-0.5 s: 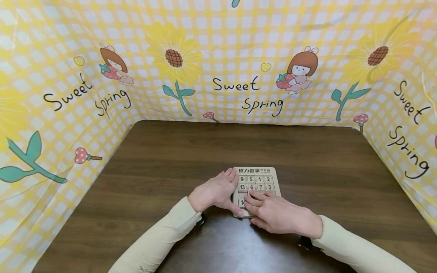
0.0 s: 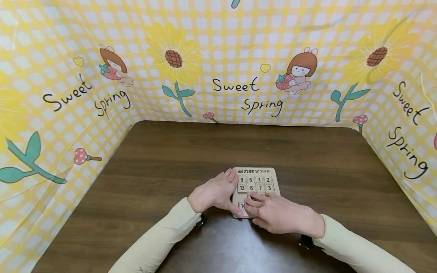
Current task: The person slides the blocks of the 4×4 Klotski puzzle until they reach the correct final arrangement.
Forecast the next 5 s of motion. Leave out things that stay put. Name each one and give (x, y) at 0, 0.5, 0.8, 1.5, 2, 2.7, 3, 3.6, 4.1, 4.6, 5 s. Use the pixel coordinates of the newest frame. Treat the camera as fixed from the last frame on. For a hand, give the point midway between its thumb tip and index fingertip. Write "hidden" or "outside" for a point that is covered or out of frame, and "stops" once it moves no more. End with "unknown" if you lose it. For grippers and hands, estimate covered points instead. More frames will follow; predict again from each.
right hand: (240, 211) (239, 200) (237, 198) (238, 203) (239, 208) (237, 190) (236, 188) (237, 191) (238, 197) (245, 190) (245, 188)

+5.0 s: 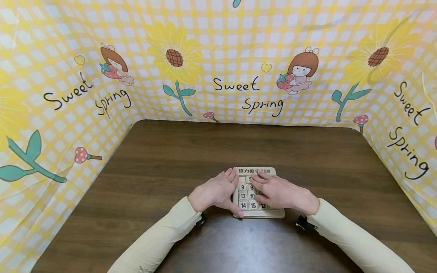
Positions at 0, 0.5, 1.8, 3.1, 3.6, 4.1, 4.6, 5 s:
right hand: (245, 188) (240, 188) (253, 187) (247, 189) (255, 187) (263, 187) (259, 188) (256, 188)

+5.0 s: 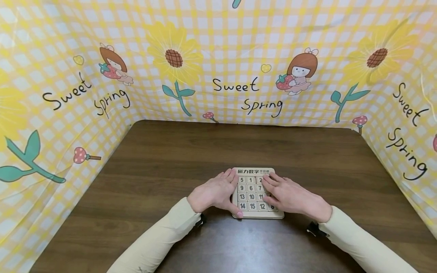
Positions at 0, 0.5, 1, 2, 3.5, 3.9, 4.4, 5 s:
right hand: (255, 188) (253, 189) (261, 198) (261, 194) unknown

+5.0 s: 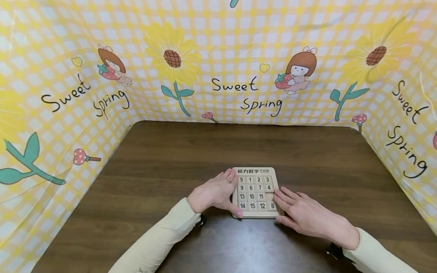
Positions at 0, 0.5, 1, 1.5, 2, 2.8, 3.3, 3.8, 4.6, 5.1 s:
number 8 tile: (272, 206) (273, 206) (272, 202) (271, 196) stops
number 12 tile: (263, 206) (263, 206) (263, 206) (263, 206) (266, 205) (270, 205) (272, 206) hidden hidden hidden
number 15 tile: (253, 206) (253, 206) (253, 206) (253, 206) (253, 206) (253, 206) (253, 206) (253, 206) (255, 205) (262, 205)
right hand: (266, 205) (267, 220) (266, 216) (265, 209) unknown

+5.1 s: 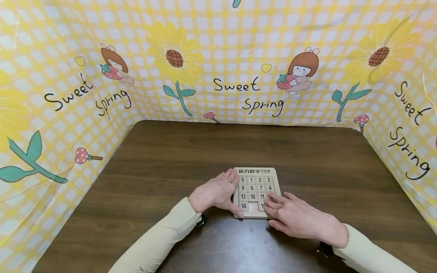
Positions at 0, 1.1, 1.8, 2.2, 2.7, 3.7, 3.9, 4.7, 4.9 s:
number 14 tile: (244, 206) (244, 205) (252, 206) (253, 206) hidden hidden hidden (253, 206) (253, 206)
number 13 tile: (243, 196) (243, 196) (243, 196) (243, 196) (243, 196) (243, 202) stops
right hand: (258, 214) (240, 216) (248, 216) (248, 214) (241, 204) (241, 211) (241, 214) (238, 199) (237, 198)

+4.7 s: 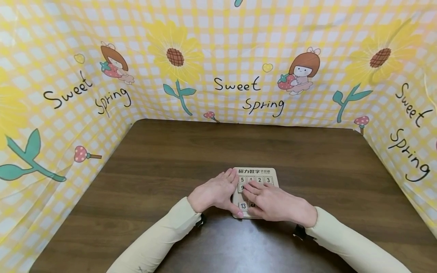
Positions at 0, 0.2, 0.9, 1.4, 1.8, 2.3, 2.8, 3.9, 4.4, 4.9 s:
number 9 tile: (242, 187) (242, 188) (243, 194) stops
right hand: (238, 200) (237, 198) (238, 205) (239, 208) (237, 198) (236, 189) (236, 192) (242, 190) (246, 188) (239, 188)

